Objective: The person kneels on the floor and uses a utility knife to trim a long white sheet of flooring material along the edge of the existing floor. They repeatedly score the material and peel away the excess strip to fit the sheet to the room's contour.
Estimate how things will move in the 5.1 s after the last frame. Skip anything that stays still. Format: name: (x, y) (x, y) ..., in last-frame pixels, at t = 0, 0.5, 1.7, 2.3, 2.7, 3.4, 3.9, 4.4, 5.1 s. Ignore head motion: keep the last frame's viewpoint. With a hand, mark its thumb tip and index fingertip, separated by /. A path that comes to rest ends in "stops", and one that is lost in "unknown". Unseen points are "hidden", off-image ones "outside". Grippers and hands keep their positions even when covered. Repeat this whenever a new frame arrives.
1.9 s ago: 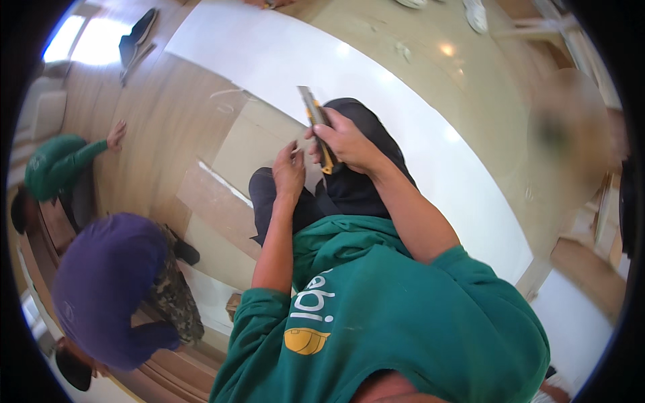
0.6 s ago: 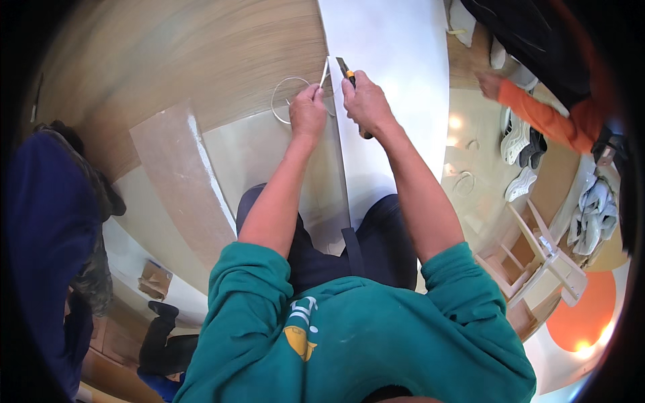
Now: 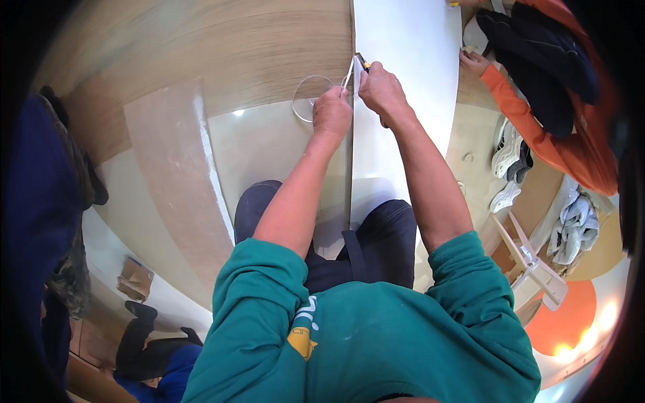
yellow and black utility knife: (372, 83) (371, 84) (370, 90) (370, 93) (367, 97) (368, 102) (369, 103) (368, 106) (368, 114)
thin curled white trim strip: (322, 98) (323, 103) (321, 119) (324, 133) (325, 141) (332, 149) (331, 154) (328, 162) (332, 176)
left hand: (344, 91)/(344, 95) (347, 98)/(347, 99) (346, 114)/(346, 116) (343, 130)/(344, 134) (342, 135)/(342, 136) (344, 142)/(345, 146) (345, 148)/(344, 150) (345, 157)/(345, 160) (344, 169)/(344, 173)
right hand: (366, 74)/(373, 78) (363, 77)/(370, 77) (363, 81)/(371, 84) (357, 81)/(368, 87) (364, 91)/(369, 93) (356, 92)/(365, 96) (360, 97)/(365, 99) (359, 95)/(369, 100) (358, 103)/(367, 107)

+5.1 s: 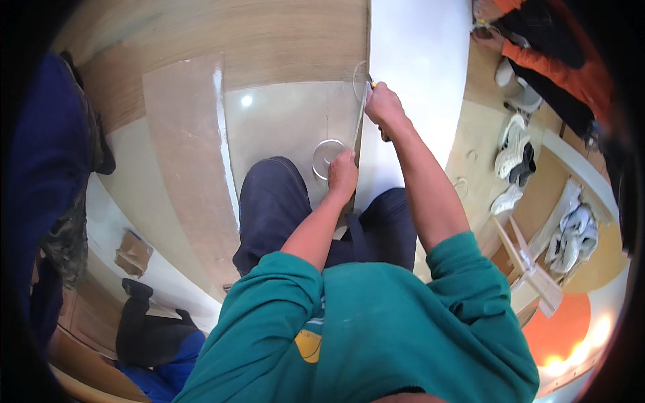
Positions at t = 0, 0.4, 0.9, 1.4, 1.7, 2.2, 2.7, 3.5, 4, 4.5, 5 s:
yellow and black utility knife: (378, 102) (377, 110) (378, 112) (376, 111) (377, 116) (375, 120) (372, 125) (372, 136) (384, 150) (398, 244) (401, 237)
thin curled white trim strip: (343, 153) (344, 162) (344, 164) (345, 166) (342, 169) (343, 182) (341, 188) (340, 196) (335, 199) (345, 129) (345, 129)
left hand: (352, 154)/(351, 158) (353, 161)/(353, 165) (353, 164)/(354, 168) (353, 165)/(355, 168) (352, 169)/(352, 173) (352, 182)/(351, 185) (348, 192)/(349, 193) (345, 205)/(345, 207) (340, 206)/(339, 204) (314, 171)/(312, 157) (360, 233)/(358, 218)
right hand: (369, 91)/(377, 96) (369, 99)/(376, 102) (370, 99)/(378, 104) (368, 100)/(376, 104) (370, 104)/(377, 108) (367, 110)/(376, 113) (366, 114)/(374, 117) (365, 128)/(375, 132) (382, 143)/(387, 147) (410, 236)/(405, 237) (408, 229)/(400, 228)

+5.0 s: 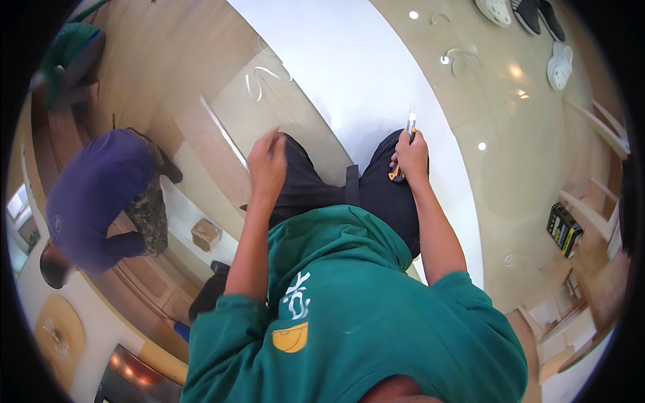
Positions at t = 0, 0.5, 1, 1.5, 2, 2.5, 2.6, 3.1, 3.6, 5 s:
yellow and black utility knife: (405, 147) (401, 152) (319, 84) (311, 77) (310, 75) (316, 79) (317, 77) (317, 80) (320, 86) (327, 92)
thin curled white trim strip: (260, 81) (260, 81) (278, 127) (280, 128) (284, 128) (289, 129) (291, 129) (298, 131) (302, 134) (322, 151)
left hand: (281, 141)/(276, 131) (298, 83)/(284, 76) (303, 95)/(308, 102) (309, 104)/(313, 105) (315, 106)/(319, 111) (321, 110)/(326, 115) (323, 111)/(328, 116) (327, 116)/(333, 123) (330, 121)/(335, 127) (346, 138)/(351, 145)
right hand: (402, 132)/(401, 138) (399, 126)/(396, 134) (307, 79)/(320, 81) (300, 75)/(312, 72) (301, 75)/(311, 73) (306, 77)/(316, 74) (307, 77)/(317, 74) (307, 80)/(318, 78) (309, 83)/(320, 80) (315, 91)/(326, 89)

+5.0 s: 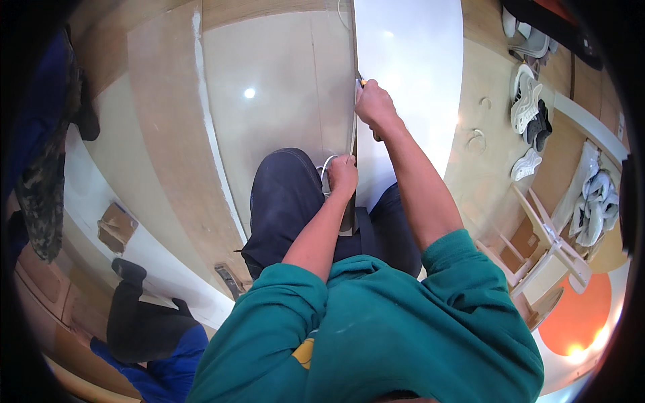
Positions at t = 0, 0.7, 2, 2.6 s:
yellow and black utility knife: (369, 100) (366, 105) (369, 117) (370, 125)
thin curled white trim strip: (339, 164) (338, 169) (339, 174) (341, 184)
left hand: (351, 153)/(349, 160) (351, 169)/(353, 168) (348, 182)/(349, 182) (350, 197)/(351, 195)
right hand: (358, 91)/(367, 94) (360, 99)/(366, 99) (360, 106)/(370, 109) (360, 115)/(368, 117)

